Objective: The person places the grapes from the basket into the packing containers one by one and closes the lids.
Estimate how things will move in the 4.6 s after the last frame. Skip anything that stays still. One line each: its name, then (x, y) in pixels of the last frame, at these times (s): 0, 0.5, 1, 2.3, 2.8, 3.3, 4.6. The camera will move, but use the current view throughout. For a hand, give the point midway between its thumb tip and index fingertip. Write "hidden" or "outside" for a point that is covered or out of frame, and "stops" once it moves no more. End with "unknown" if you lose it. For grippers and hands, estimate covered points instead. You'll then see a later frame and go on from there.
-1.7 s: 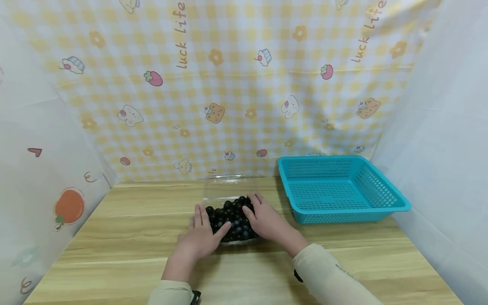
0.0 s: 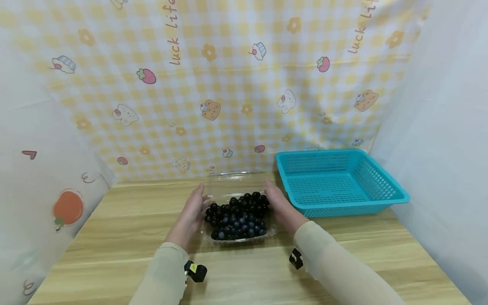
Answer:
left hand: (198, 186) (191, 182) (194, 189) (195, 222) (203, 244) (204, 246) (226, 229)
right hand: (264, 182) (265, 181) (263, 196) (267, 217) (268, 226) (269, 240) (248, 229)

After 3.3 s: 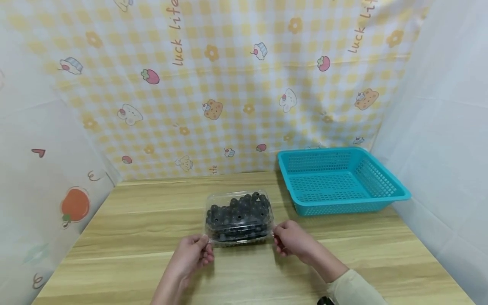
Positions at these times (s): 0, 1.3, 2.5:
left hand: (208, 243) (229, 226) unknown
right hand: (271, 237) (251, 225) unknown

